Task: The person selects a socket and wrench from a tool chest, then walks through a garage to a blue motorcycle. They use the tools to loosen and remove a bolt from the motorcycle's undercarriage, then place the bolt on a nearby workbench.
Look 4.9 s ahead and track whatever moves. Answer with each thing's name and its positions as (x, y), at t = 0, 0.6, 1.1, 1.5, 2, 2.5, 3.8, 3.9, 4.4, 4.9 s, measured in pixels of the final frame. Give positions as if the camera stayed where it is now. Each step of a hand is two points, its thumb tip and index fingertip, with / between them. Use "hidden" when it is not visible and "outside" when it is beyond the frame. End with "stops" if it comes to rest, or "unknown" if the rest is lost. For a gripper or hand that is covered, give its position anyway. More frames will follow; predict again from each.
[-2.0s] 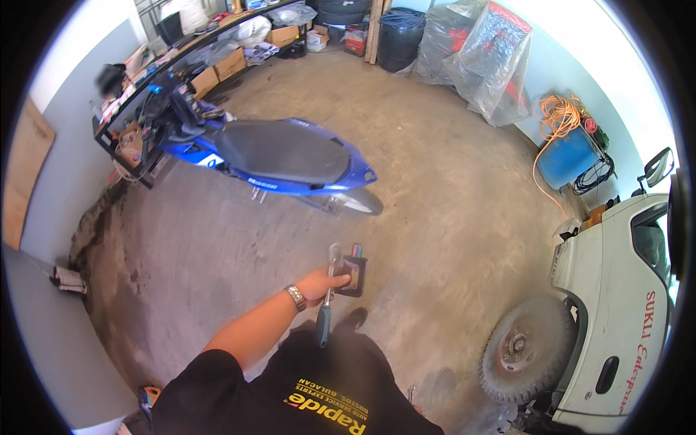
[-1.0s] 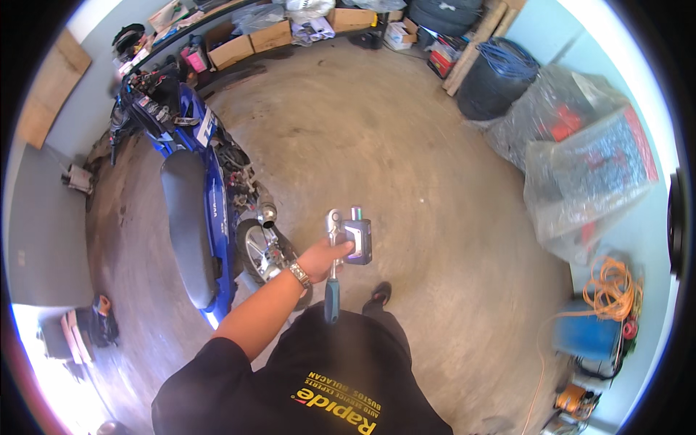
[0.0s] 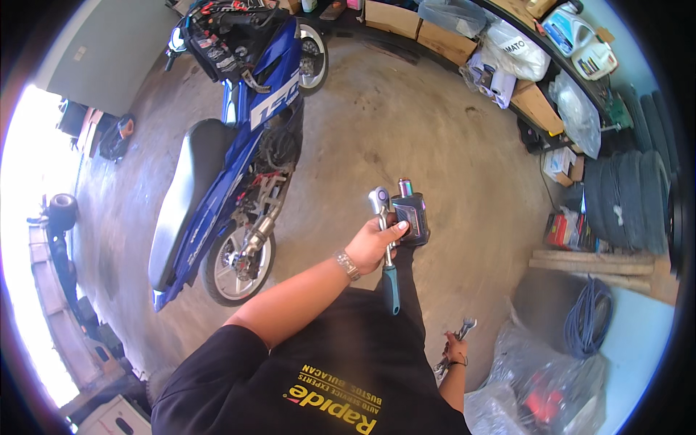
ratchet wrench with teal handle: (387, 252) (464, 97) (474, 26) (481, 15) outside outside (409, 213) (401, 220) (346, 201) (308, 207)
small dark bottle: (410, 217) (465, 66) (483, 15) (491, 9) outside outside hidden hidden hidden hidden
bunch of steel spanners: (455, 348) (528, 135) (532, 60) (522, 22) (513, 12) outside hidden hidden hidden hidden
chrome socket: hidden hidden hidden hidden hidden outside (379, 210) (374, 219) (334, 197) (302, 199)
left hand: (405, 221)/(409, 226) (464, 75)/(464, 76) (484, 16)/(480, 21) (488, 10)/(482, 12) outside outside (378, 211)/(382, 208) (373, 222)/(377, 216) (332, 195)/(338, 193) (300, 198)/(305, 199)
right hand: (449, 331)/(446, 336) (514, 132)/(513, 143) (525, 61)/(522, 64) (517, 23)/(517, 28) (509, 17)/(513, 19) outside (374, 130)/(361, 128) (345, 135)/(337, 133) (278, 166)/(277, 165) (303, 178)/(305, 176)

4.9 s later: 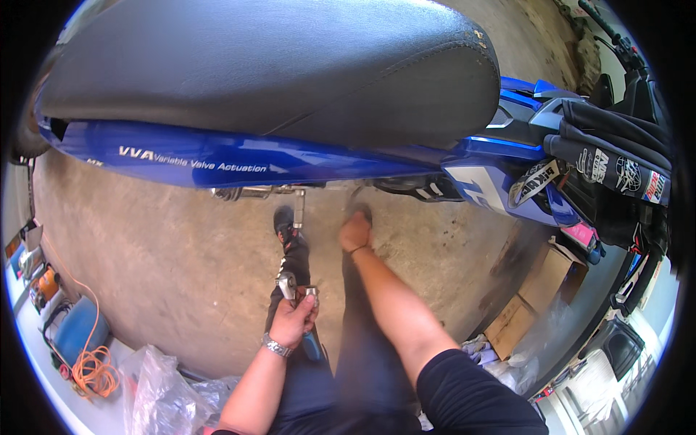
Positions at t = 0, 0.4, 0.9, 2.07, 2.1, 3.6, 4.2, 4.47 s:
ratchet wrench with teal handle: (300, 319) (321, 264) (340, 233) (319, 234) (318, 234) (326, 236) (359, 261) (353, 260)
chrome socket: hidden hidden (352, 230) hidden hidden (344, 210) (365, 241) (361, 226)
left hand: (312, 295)/(312, 297) (334, 267)/(325, 266) (353, 238)/(345, 233) (324, 236)/(324, 233) (323, 236)/(325, 232) (333, 239)/(327, 234) (352, 262)/(348, 280) (345, 255)/(352, 276)
right hand: (344, 221)/(348, 219) (313, 232)/(324, 215) (354, 232)/(346, 230) (342, 180)/(346, 180) (341, 180)/(343, 180) (346, 203)/(341, 202) (368, 240)/(366, 237) (362, 243)/(356, 243)

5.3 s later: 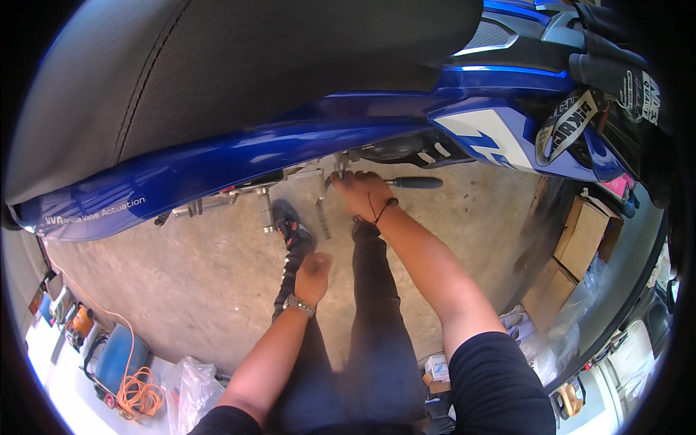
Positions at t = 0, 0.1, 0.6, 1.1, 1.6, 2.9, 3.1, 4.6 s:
ratchet wrench with teal handle: (389, 183) (389, 172) (388, 169) (386, 160) (377, 167) stops
chrome socket: hidden hidden hidden (325, 237) (365, 341) (585, 385) (587, 374) (589, 378)
left hand: (328, 256)/(324, 257) (328, 246)/(323, 248) (319, 226)/(322, 237) (332, 237)/(326, 239) (355, 311)/(354, 274) (524, 360)/(518, 351) (560, 337)/(556, 329) (580, 383)/(592, 376)
right hand: (349, 190)/(338, 175) (349, 185)/(336, 173) (344, 176)/(343, 170) (361, 182)/(358, 173) (376, 303)/(376, 277) (580, 362)/(578, 362) (579, 356)/(577, 356) (573, 387)/(575, 384)

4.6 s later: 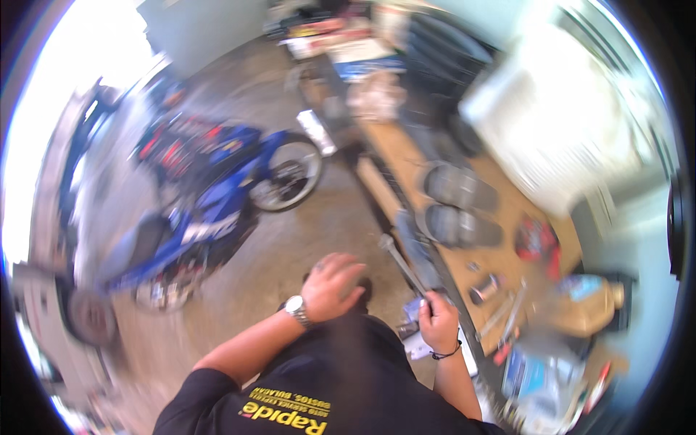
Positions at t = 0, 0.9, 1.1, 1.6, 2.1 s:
single steel spanner: (407, 270) (203, 402) (169, 362) (126, 233) (153, 200)
left hand: (358, 289)/(361, 265) (207, 409)/(207, 403) (170, 369)/(169, 362) (122, 241)/(124, 234) (149, 207)/(151, 202)
right hand: (424, 303)/(426, 297) (299, 299)/(312, 296) (266, 296)/(274, 297) (221, 258)/(224, 263) (204, 272)/(209, 273)

